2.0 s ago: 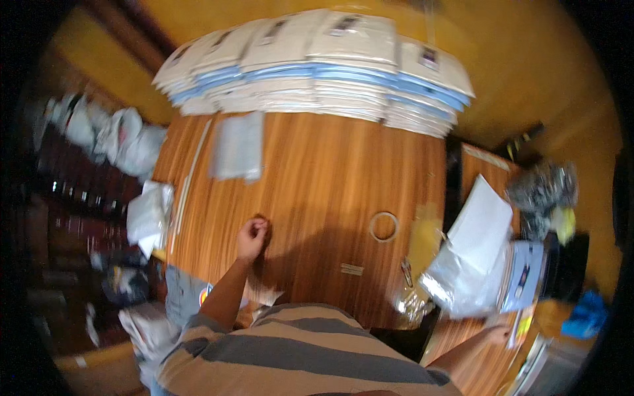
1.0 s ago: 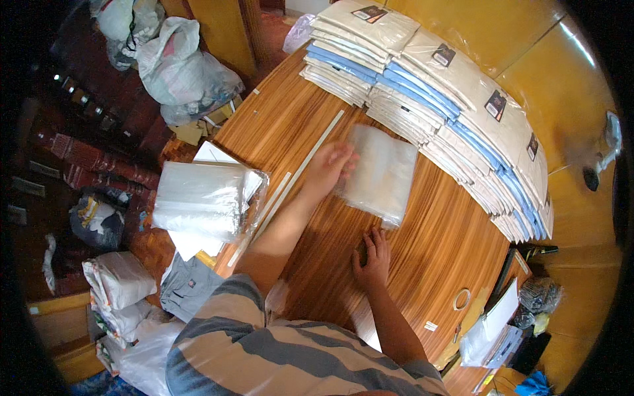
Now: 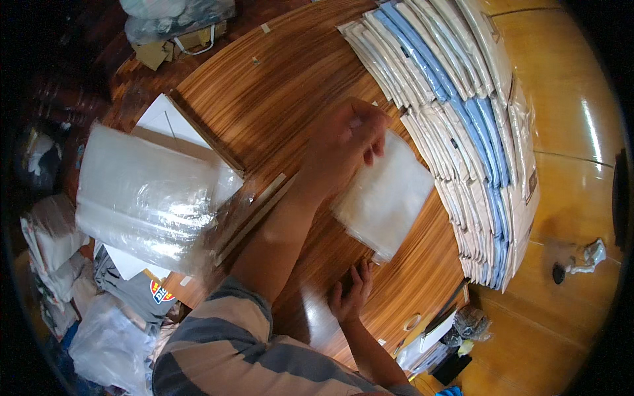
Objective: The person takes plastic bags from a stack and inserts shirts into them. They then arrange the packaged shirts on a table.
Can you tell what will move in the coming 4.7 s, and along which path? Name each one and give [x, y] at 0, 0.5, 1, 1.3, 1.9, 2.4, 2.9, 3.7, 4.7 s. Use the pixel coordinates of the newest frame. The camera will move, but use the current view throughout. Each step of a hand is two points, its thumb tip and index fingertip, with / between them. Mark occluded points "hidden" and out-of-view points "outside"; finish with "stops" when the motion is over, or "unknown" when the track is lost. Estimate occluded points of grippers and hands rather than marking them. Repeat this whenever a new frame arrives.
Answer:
bundle of loose clear plastic bags: [386, 198] [386, 198] [386, 198] [390, 198] [401, 314] [350, 315] [351, 312] [361, 306] [316, 385]
left hand: [382, 124]/[384, 128] outside/[415, 395] [375, 213]/[380, 183] [370, 218]/[376, 187] [353, 320]/[378, 316] [305, 327]/[323, 310] [316, 325]/[341, 320] [348, 314]/[349, 294] [321, 378]/[333, 349]
right hand: [340, 282]/[354, 267] [337, 282]/[350, 266] [344, 274]/[357, 262] [393, 214]/[396, 212] [380, 327]/[386, 321] [335, 334]/[341, 324] [341, 323]/[349, 308] [358, 313]/[361, 298] [353, 350]/[355, 315]

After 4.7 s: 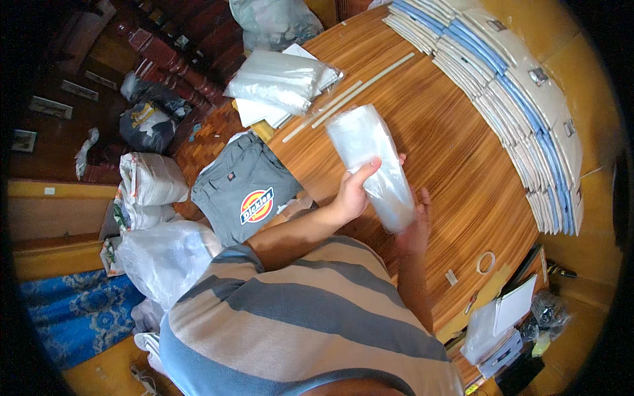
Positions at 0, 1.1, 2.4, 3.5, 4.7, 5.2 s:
bundle of loose clear plastic bags: [371, 166] [327, 127] [305, 128] [317, 147] [313, 152] [310, 166]
clear pack of rolled plastic bags: [277, 81] [277, 81] [268, 85] [274, 97] [274, 96] [261, 97]
left hand: [377, 158]/[391, 148] [290, 95]/[290, 90] [300, 120]/[295, 92] [279, 124]/[279, 113] [289, 123]/[289, 120] [293, 131]/[295, 125]
right hand: [418, 205]/[423, 188] [336, 136]/[345, 123] [318, 134]/[322, 126] [321, 140]/[320, 139] [323, 148]/[323, 146] [305, 144]/[301, 140]

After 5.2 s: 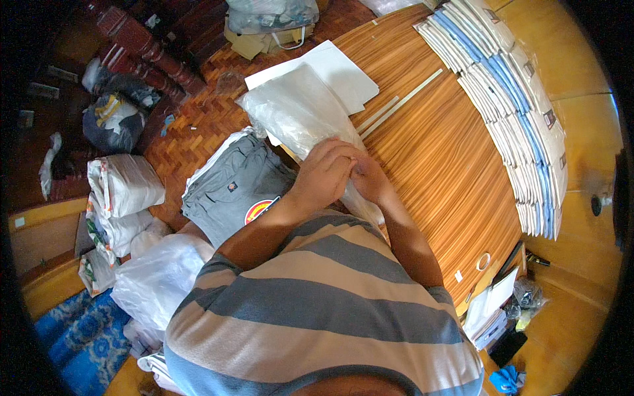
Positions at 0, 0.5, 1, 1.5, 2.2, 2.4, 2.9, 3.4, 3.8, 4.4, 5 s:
bundle of loose clear plastic bags: [362, 198] [357, 192] [368, 192] [356, 191] [369, 186] [361, 184] [358, 175] [356, 177] stops
left hand: [354, 165]/[358, 158] [335, 183]/[343, 185] [366, 195]/[369, 194] [299, 169]/[302, 178] [312, 161]/[305, 138] [319, 174]/[315, 146] [317, 155]/[314, 151] [328, 165]/[328, 162] [331, 176]/[330, 169] [324, 159]/[321, 131] [322, 157]/[322, 140]
right hand: [344, 166]/[338, 161] [346, 162]/[348, 152] [385, 205]/[381, 192] [370, 202]/[365, 191] [379, 198]/[373, 186] [371, 194]/[364, 181] [373, 192]/[366, 182] [377, 186]/[372, 176] [365, 185]/[359, 174] stops

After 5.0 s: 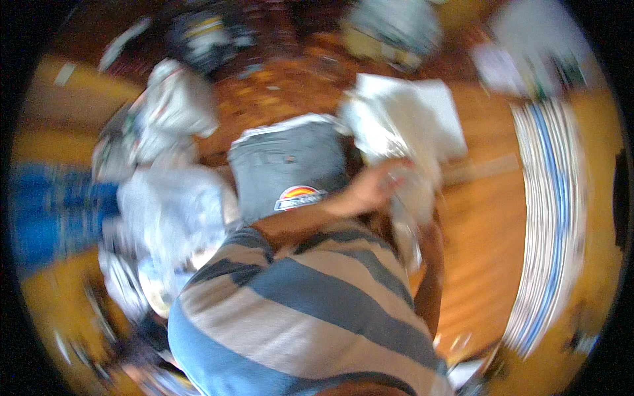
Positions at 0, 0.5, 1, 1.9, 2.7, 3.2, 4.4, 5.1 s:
bundle of loose clear plastic bags: [408, 213] [449, 199] [372, 248] [345, 258] [408, 274] [415, 246] [435, 287] [415, 254]
left hand: [399, 182]/[407, 168] [439, 216]/[437, 193] [352, 237]/[359, 211] [347, 277]/[356, 253] [396, 274]/[422, 279] [405, 276]/[392, 232] [426, 299]/[441, 282] [425, 232]/[432, 230]
right hand: [410, 222]/[411, 212] [412, 201]/[423, 187] [390, 231]/[391, 215] [334, 222]/[334, 184] [446, 244]/[441, 215] [430, 236]/[433, 209] [463, 274]/[477, 264] [407, 297]/[436, 299]

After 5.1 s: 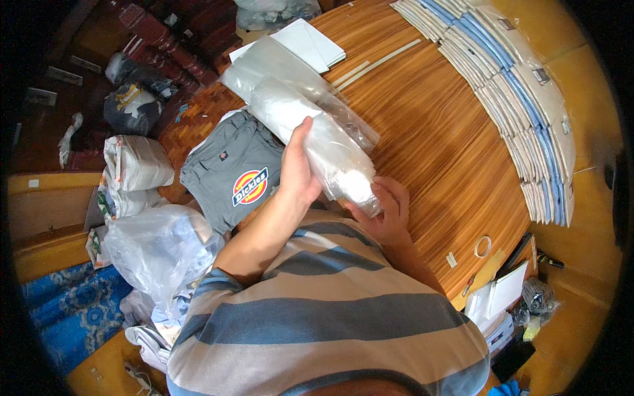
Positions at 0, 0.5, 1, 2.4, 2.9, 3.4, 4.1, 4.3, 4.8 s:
bundle of loose clear plastic bags: [315, 147] [264, 154] [259, 162] [338, 134] [355, 140] [304, 131] [339, 123] [318, 130] [305, 112]
clear pack of rolled plastic bags: [287, 77] [287, 77] [287, 77] [287, 77] [280, 82] [267, 79] [276, 85] [277, 86] [271, 82]
left hand: [306, 119]/[326, 119] [265, 158]/[280, 132] [257, 153]/[266, 141] [341, 185]/[328, 152] [307, 120]/[297, 110] [286, 111]/[287, 107] [276, 104]/[278, 104] [277, 103]/[279, 104] [288, 108]/[286, 106]
right hand: [351, 202]/[374, 182] [343, 185]/[338, 188] [335, 193]/[339, 189] [333, 152]/[332, 133] [345, 149]/[346, 138] [321, 133]/[305, 110] [324, 137]/[332, 110] [330, 151]/[333, 120] [317, 129]/[316, 102]

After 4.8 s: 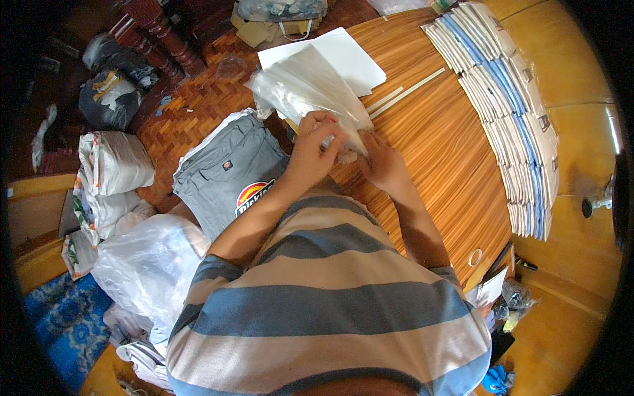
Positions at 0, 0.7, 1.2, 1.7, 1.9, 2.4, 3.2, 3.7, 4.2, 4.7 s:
bundle of loose clear plastic bags: [349, 139] [351, 158] [350, 148] [329, 131] [328, 131] [326, 134] [364, 135] [373, 167] [390, 170] [389, 170]
clear pack of rolled plastic bags: [309, 96] [315, 110] [316, 106] [332, 111] [335, 116] [332, 116] [379, 115] [387, 153] [406, 159] [404, 161]
left hand: [342, 138]/[339, 135] [349, 165]/[358, 165] [310, 151]/[312, 159] [281, 91]/[277, 87] [288, 105]/[278, 99] [296, 114]/[273, 91] [309, 123]/[326, 129] [344, 168]/[347, 131] [382, 202]/[385, 135] [370, 197]/[381, 141]
right hand: [360, 158]/[361, 130] [357, 152]/[357, 143] [380, 175]/[379, 172] [361, 161]/[352, 167] [365, 152]/[361, 162] [394, 144]/[389, 145] [438, 110]/[444, 132] [443, 155]/[435, 164] [400, 204]/[430, 148] [454, 214]/[471, 155]

